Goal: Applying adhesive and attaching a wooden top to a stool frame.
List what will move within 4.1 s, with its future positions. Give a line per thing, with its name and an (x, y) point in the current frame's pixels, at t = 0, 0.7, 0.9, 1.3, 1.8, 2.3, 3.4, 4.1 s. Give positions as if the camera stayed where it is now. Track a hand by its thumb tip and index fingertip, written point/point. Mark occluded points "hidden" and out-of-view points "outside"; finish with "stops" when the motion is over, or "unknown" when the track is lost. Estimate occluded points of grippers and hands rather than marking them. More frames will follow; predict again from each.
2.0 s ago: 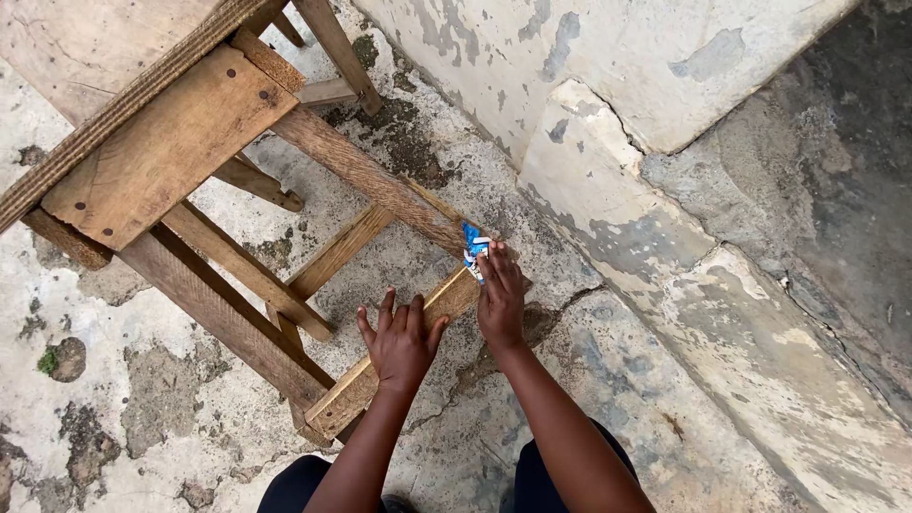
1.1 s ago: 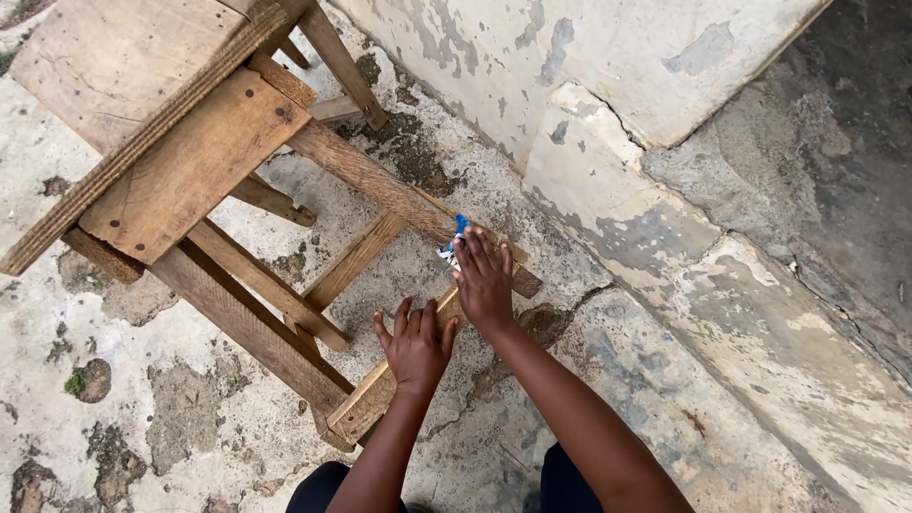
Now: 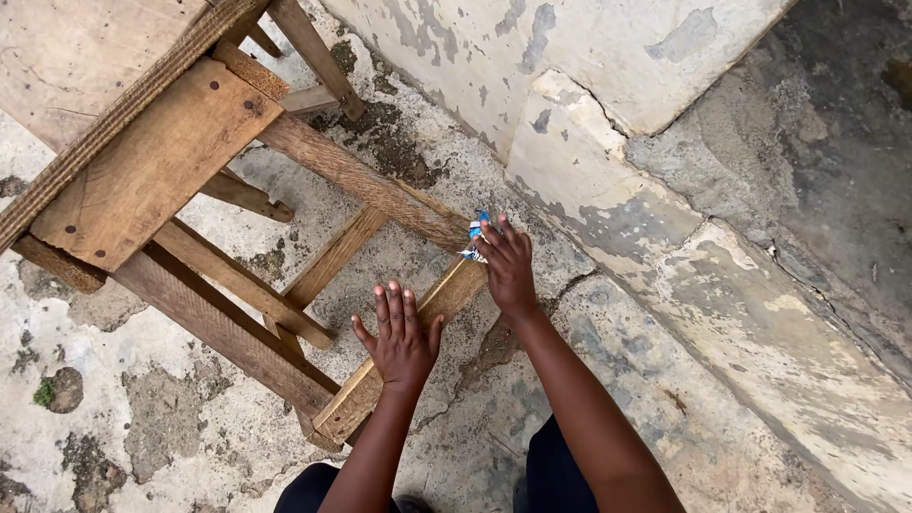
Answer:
wooden stool with dark printed top: (242, 235) (243, 230) (248, 230) (250, 228) (272, 220) (297, 223) (327, 226) (324, 225)
crumpled blue and white adhesive packet: (477, 237) (495, 231) (460, 256) (488, 238) (444, 256) (410, 302) (474, 290) (445, 337)
left hand: (441, 318)/(405, 287) (443, 322)/(407, 286) (446, 322)/(409, 286) (450, 326)/(419, 290) (423, 326)/(395, 297) (412, 327)/(389, 325) (416, 326)/(392, 309) (419, 323)/(391, 304)
right hand: (490, 254)/(471, 235) (506, 260)/(495, 232) (468, 290)/(450, 274) (477, 270)/(476, 243) (431, 304)/(436, 263) (420, 331)/(405, 311) (466, 314)/(465, 304) (430, 372)/(437, 354)

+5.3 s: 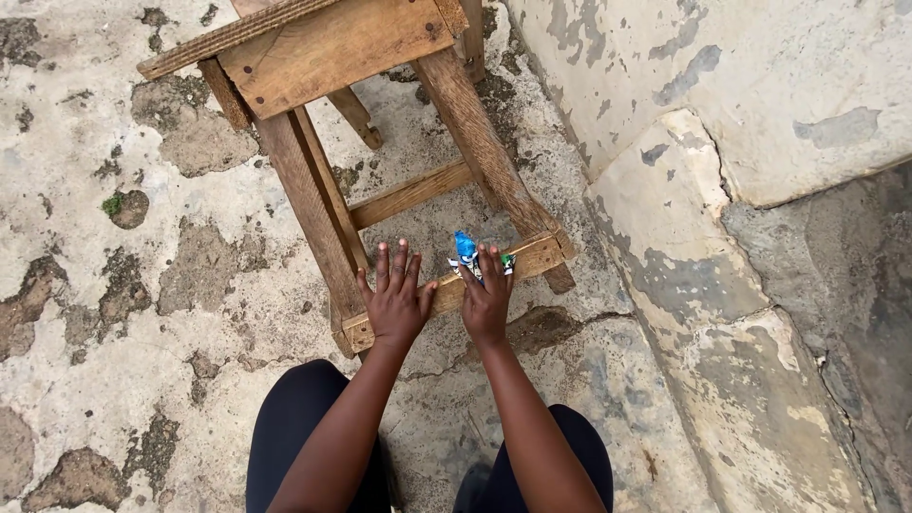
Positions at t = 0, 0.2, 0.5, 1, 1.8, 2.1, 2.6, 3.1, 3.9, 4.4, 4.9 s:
wooden stool with dark printed top: (388, 157) (382, 153) (395, 140) (359, 99) (332, 44) (340, 41) (349, 64) (345, 87) (385, 213) (367, 258) (420, 272)
crumpled blue and white adhesive packet: (472, 256) (488, 225) (487, 31) outside (400, 5) (417, 31) (437, 83) (451, 105) (543, 128) (525, 163) (390, 161)
left hand: (434, 281)/(415, 252) (445, 289)/(424, 281) (449, 280)/(424, 286) (457, 294)/(431, 295) (380, 74)/(312, 15) (380, 95)/(347, 13) (348, 162)/(387, 91) (341, 223)/(383, 143) (356, 273)/(305, 223) (345, 310)/(290, 252) (403, 382)/(393, 392)
right hand: (467, 277)/(459, 259) (489, 247)/(476, 228) (487, 60)/(488, 27) outside (379, 32)/outside (397, 60)/(430, 14) (421, 117)/(450, 62) (450, 135)/(455, 108) (496, 175)/(538, 105) (489, 214)/(520, 142) (436, 198)/(384, 164)

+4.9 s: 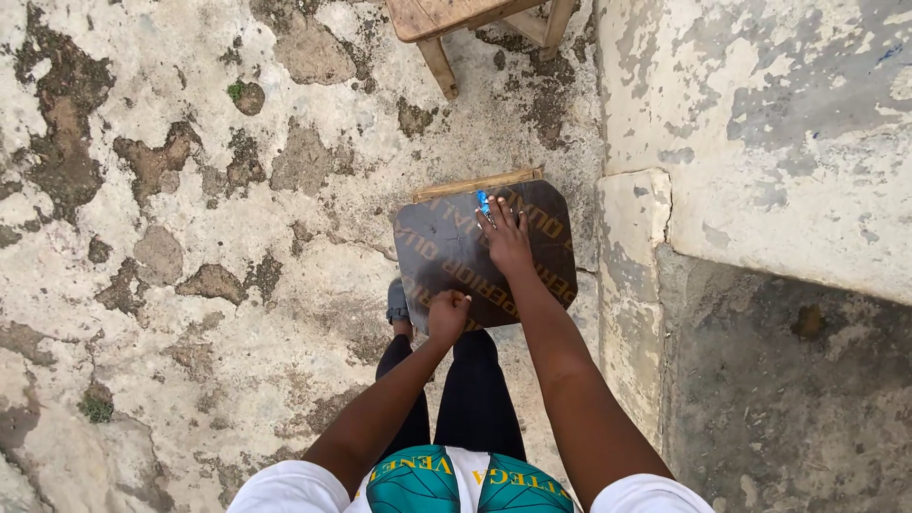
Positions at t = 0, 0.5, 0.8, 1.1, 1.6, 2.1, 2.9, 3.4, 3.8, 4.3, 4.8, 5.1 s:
wooden stool with dark printed top: (484, 256) (498, 264) (498, 265) (497, 266) (508, 236) (508, 232) (510, 231) (509, 205) (510, 197) (505, 198) (498, 199) (493, 205)
crumpled blue and white adhesive packet: (483, 207) (473, 211) (475, 215) (475, 215) (527, 195) (531, 189) (520, 184) (561, 176) (565, 171) (562, 180) (556, 202) (552, 214)
left hand: (469, 297)/(461, 297) (484, 320)/(486, 334) (469, 316)/(482, 332) (465, 313)/(485, 326) (464, 276)/(455, 300) (462, 268)/(447, 286) (496, 288)/(499, 292) (481, 260)/(474, 250) (475, 246)/(454, 240) (475, 256)/(468, 268) (446, 240)/(444, 243) (476, 267)/(424, 244)
right hand: (499, 230)/(480, 207) (476, 228)/(466, 200) (475, 232)/(467, 197) (476, 232)/(470, 197) (512, 201)/(519, 167) (514, 193)/(527, 159) (508, 182)/(519, 147) (544, 162)/(563, 131) (552, 159)/(576, 128) (550, 160)/(580, 148) (550, 180)/(575, 175) (546, 192)/(571, 186)

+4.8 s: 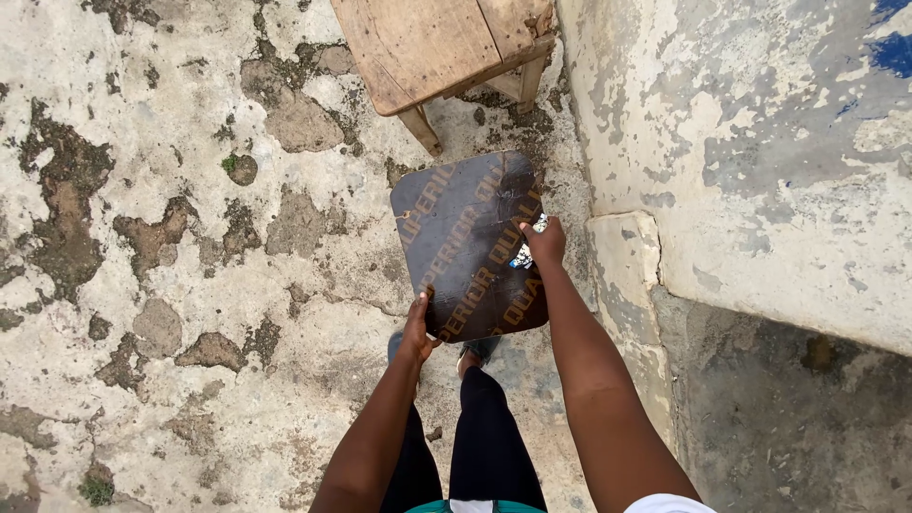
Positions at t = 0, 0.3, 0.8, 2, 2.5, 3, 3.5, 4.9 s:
wooden stool with dark printed top: (472, 247) (466, 254) (464, 256) (458, 255) (452, 251) (451, 250) (447, 240) (452, 247)
crumpled blue and white adhesive packet: (529, 245) (525, 258) (505, 285) (477, 296) (473, 295) (471, 291) (494, 304) (520, 325)
left hand: (422, 292)/(423, 292) (453, 316)/(401, 296) (462, 365)/(456, 306) (444, 357)/(448, 311) (452, 364)/(444, 311) (455, 333)/(442, 301) (452, 322)/(441, 289) (459, 310)/(439, 289)
right hand: (521, 225)/(545, 218) (517, 238)/(541, 230) (488, 304)/(509, 276) (466, 316)/(471, 288) (462, 314)/(467, 288) (465, 318)/(466, 291) (480, 325)/(480, 316) (542, 314)/(543, 328)

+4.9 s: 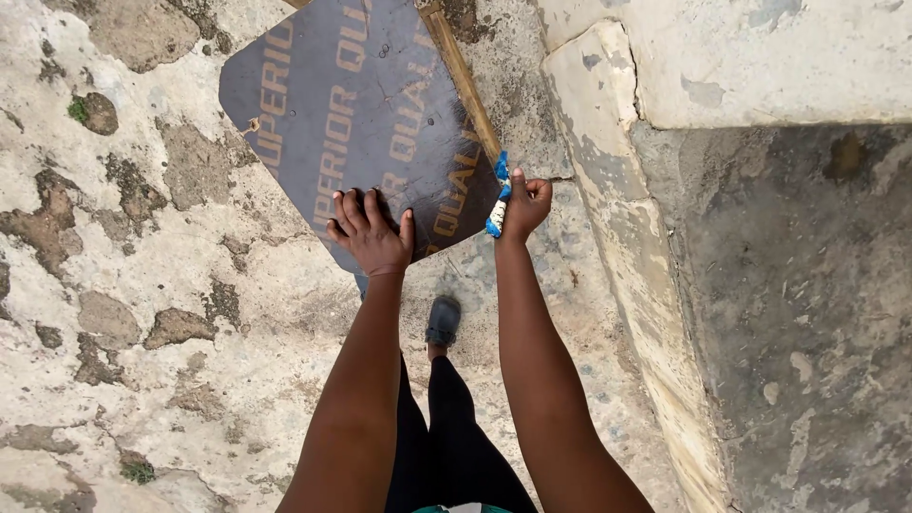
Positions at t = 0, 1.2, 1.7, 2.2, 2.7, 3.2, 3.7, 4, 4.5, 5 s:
wooden stool with dark printed top: (363, 128) (364, 120) (363, 123) (371, 130) (408, 140) (400, 144) (400, 153) (405, 166) (395, 160) (392, 147)
crumpled blue and white adhesive packet: (500, 195) (467, 216) (463, 217) (471, 195) (461, 197) (454, 194) (443, 207) (415, 226) (388, 242) (375, 245)
left hand: (407, 207)/(373, 191) (404, 205)/(368, 188) (402, 202)/(371, 174) (432, 198)/(418, 162) (432, 231)/(442, 194) (427, 230)/(429, 186) (423, 223)/(429, 193) (418, 218)/(428, 197) stops
right hand: (523, 171)/(530, 187) (488, 205)/(485, 203) (481, 204)/(485, 200) (487, 187)/(495, 189) (478, 188)/(485, 189) (476, 187)/(476, 181) (464, 196)/(467, 190) (434, 219)/(441, 214) (410, 237)/(403, 229) (390, 240)/(385, 223)

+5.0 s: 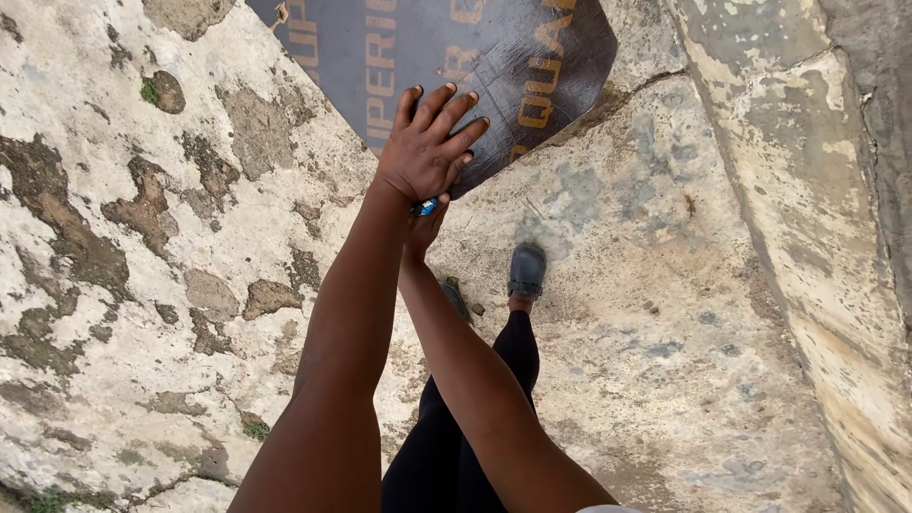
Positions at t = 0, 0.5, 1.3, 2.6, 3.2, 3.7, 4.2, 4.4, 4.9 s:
wooden stool with dark printed top: (435, 60) (426, 48) (423, 7) (429, 10) (429, 34) (428, 21) (432, 25) (438, 40) (447, 38)
crumpled blue and white adhesive packet: (426, 207) (528, 127) (584, 48) (602, 74) (598, 81) (602, 66) (597, 70) (597, 75) (605, 52)
left hand: (471, 153)/(484, 122) (473, 149)/(483, 117) (475, 146)/(488, 108) (485, 159)/(497, 132) (484, 172)/(495, 142) (492, 177)/(487, 124) (493, 187)/(483, 124) (492, 187)/(475, 142) (476, 186)/(471, 143)
right hand: (442, 198)/(436, 180) (567, 113)/(548, 118) outside/(628, 14) (600, 36)/(626, 47) (592, 45)/(625, 54) (595, 33)/(623, 38) (595, 43)/(614, 36) (596, 49)/(613, 41) (603, 28)/(622, 26)

